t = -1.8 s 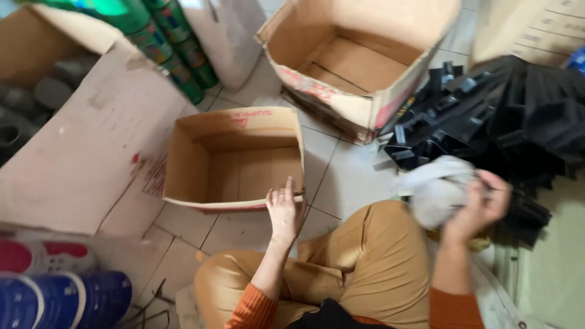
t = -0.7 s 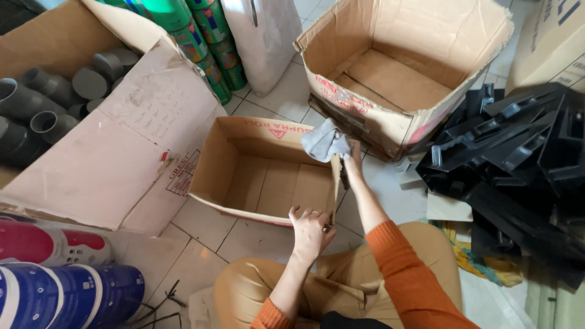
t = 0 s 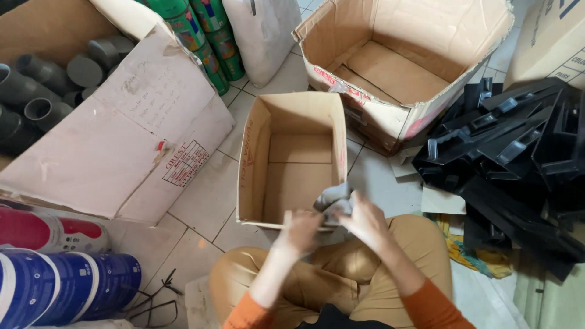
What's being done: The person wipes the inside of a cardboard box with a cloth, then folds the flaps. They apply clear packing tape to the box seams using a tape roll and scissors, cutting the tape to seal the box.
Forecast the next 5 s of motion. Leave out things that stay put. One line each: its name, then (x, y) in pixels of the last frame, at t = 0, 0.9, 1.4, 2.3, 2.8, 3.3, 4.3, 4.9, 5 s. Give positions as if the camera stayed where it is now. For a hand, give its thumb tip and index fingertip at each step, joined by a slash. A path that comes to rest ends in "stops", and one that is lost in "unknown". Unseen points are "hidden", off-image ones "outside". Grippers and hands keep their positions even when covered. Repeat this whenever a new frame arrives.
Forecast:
small Supra Roll cardboard box: (292, 163) (292, 170) (293, 169) (296, 169) (298, 168) (299, 167) (300, 156) stops
light grey cloth: (334, 203) (322, 134) (331, 214) (267, 135) (263, 116) (269, 131) (257, 168) (262, 124) (267, 113)
left hand: (316, 244)/(319, 220) (322, 241)/(314, 231) (326, 237)/(315, 190) (313, 232)/(317, 236) (254, 164)/(246, 145) (247, 165)/(243, 146) (241, 150)/(242, 142) (252, 163)/(246, 138) (252, 164)/(246, 139)
right hand: (331, 213)/(348, 205) (326, 131)/(329, 133) (334, 194)/(334, 195) (269, 126)/(262, 123) (260, 116)/(258, 102) (269, 125)/(271, 123) (254, 170)/(252, 159) (270, 136)/(261, 136) (270, 129)/(262, 126)

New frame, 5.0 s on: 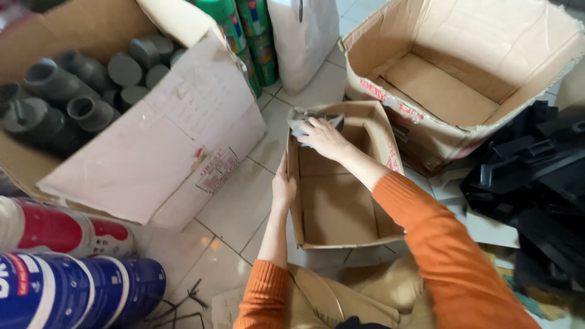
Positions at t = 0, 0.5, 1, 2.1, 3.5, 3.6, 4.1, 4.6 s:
small Supra Roll cardboard box: (345, 176) (353, 179) (354, 180) (354, 177) (353, 180) (351, 180) (327, 168) (321, 157)
light grey cloth: (309, 125) (359, 170) (341, 162) (329, 209) (440, 132) (447, 141) stops
left hand: (290, 178)/(285, 151) (297, 179)/(293, 152) (295, 179)/(289, 152) (298, 176)/(291, 151) (296, 180)/(290, 157) (294, 179)/(286, 157) (247, 195)/(254, 199) (190, 207)/(214, 175)
right hand: (309, 142)/(301, 139) (353, 150)/(351, 147) (324, 163)/(317, 160) (323, 204)/(314, 205) (466, 131)/(486, 110) (404, 179)/(414, 153) (338, 230)/(342, 225) (419, 178)/(408, 175)

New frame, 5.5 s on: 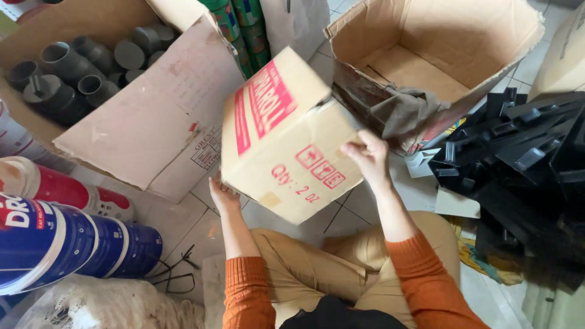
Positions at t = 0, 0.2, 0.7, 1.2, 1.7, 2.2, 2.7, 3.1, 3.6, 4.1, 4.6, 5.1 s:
small Supra Roll cardboard box: (292, 137) (319, 131) (327, 162) (322, 161) (326, 163) (329, 163) (327, 165) (298, 160) (344, 171) (344, 172) (344, 171) (342, 167)
left hand: (210, 177)/(220, 172) (213, 173)/(218, 170) (334, 185)/(334, 178) (338, 216)/(322, 219) (328, 174)/(318, 187) (312, 233)/(312, 210) (306, 228)/(311, 222) (227, 176)/(230, 178) (235, 150)/(243, 144) (335, 221)/(314, 182) (312, 213)/(311, 176) (291, 198)/(290, 198)
right hand: (336, 147)/(345, 150) (323, 179)/(324, 174) (337, 214)/(341, 209) (352, 205)/(354, 194) (343, 186)/(351, 172) (363, 211)/(379, 196) (375, 162)/(373, 154) (332, 187)/(338, 180) (335, 228)/(345, 219) (327, 201)/(336, 193) (325, 196)/(335, 183) (315, 193)/(330, 191)

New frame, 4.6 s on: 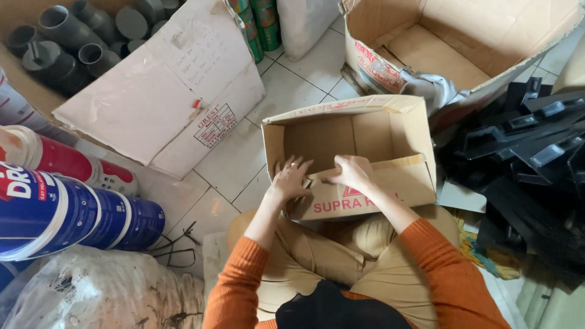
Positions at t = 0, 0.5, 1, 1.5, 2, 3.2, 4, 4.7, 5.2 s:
small Supra Roll cardboard box: (347, 157) (346, 152) (350, 152) (357, 168) (329, 149) (330, 140) (337, 144) (341, 143) (301, 131)
left hand: (312, 197)/(314, 160) (292, 181)/(291, 181) (247, 165)/(252, 165) (293, 187)/(294, 172) (257, 151)/(247, 150) (265, 152)/(266, 129) (279, 144)/(289, 135) (312, 224)/(305, 206) (226, 153)/(228, 149)
right hand: (326, 182)/(337, 168) (316, 177)/(332, 176) (329, 149)/(345, 146) (329, 196)/(334, 184) (414, 163)/(401, 145) (319, 198)/(329, 202) (327, 186)/(335, 174) (368, 177)/(372, 168) (338, 156)/(345, 148)

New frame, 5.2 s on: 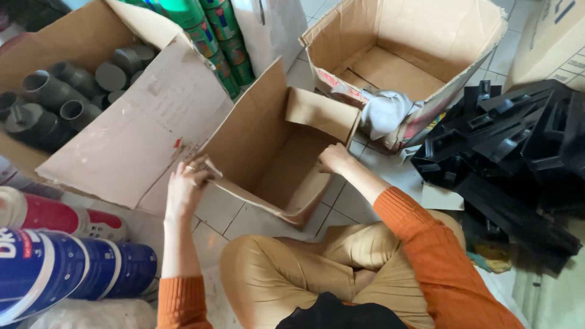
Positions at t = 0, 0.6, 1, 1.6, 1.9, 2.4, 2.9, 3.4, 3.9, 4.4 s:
small Supra Roll cardboard box: (279, 154) (305, 156) (305, 158) (325, 167) (329, 164) (327, 161) (319, 170) (314, 171) stops
left hand: (209, 184)/(211, 180) (210, 151)/(219, 149) (202, 161)/(215, 148) (216, 158)/(233, 148) (220, 154)/(234, 146) (316, 237)/(320, 198) (284, 233)/(291, 222) (277, 230)/(284, 222) (283, 229)/(290, 221) (433, 226)/(444, 184)
right hand: (318, 173)/(324, 165) (304, 220)/(318, 211) (304, 223)/(320, 214) (302, 178)/(325, 184) (309, 199)/(332, 198) (340, 220)/(341, 208) (436, 162)/(442, 145) (439, 158)/(457, 174) (429, 149)/(442, 146) (421, 140)/(431, 136)

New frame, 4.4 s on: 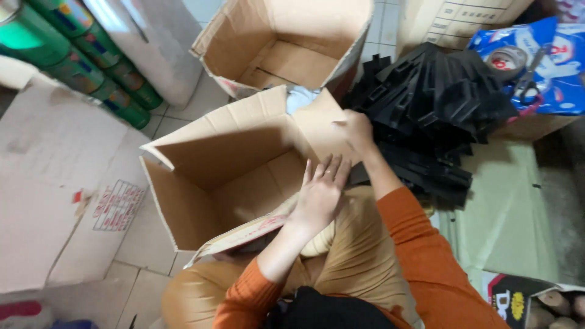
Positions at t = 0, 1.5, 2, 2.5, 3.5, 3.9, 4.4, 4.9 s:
small Supra Roll cardboard box: (245, 178) (247, 164) stops
roll of clear packing tape: (505, 63) (521, 64) (472, 113) (435, 143) (359, 220) (346, 226) (328, 227) (307, 230)
black-handled scissors with red string: (529, 80) (529, 80) (522, 76) (541, 72) (550, 194) (463, 196) (368, 218) (366, 218)
left hand: (351, 203)/(349, 162) (503, 111)/(490, 55) (490, 133)/(467, 106) (447, 162)/(432, 135) (365, 241)/(357, 213) (356, 249)/(338, 219) (338, 249)/(320, 220) (318, 253)/(298, 232)
right hand: (331, 123)/(340, 117) (544, 78)/(543, 73) (497, 88)/(518, 83) (538, 80)/(545, 73) (537, 203)/(553, 201) (461, 213)/(473, 202) (364, 232)/(368, 229) (307, 247)/(308, 221)

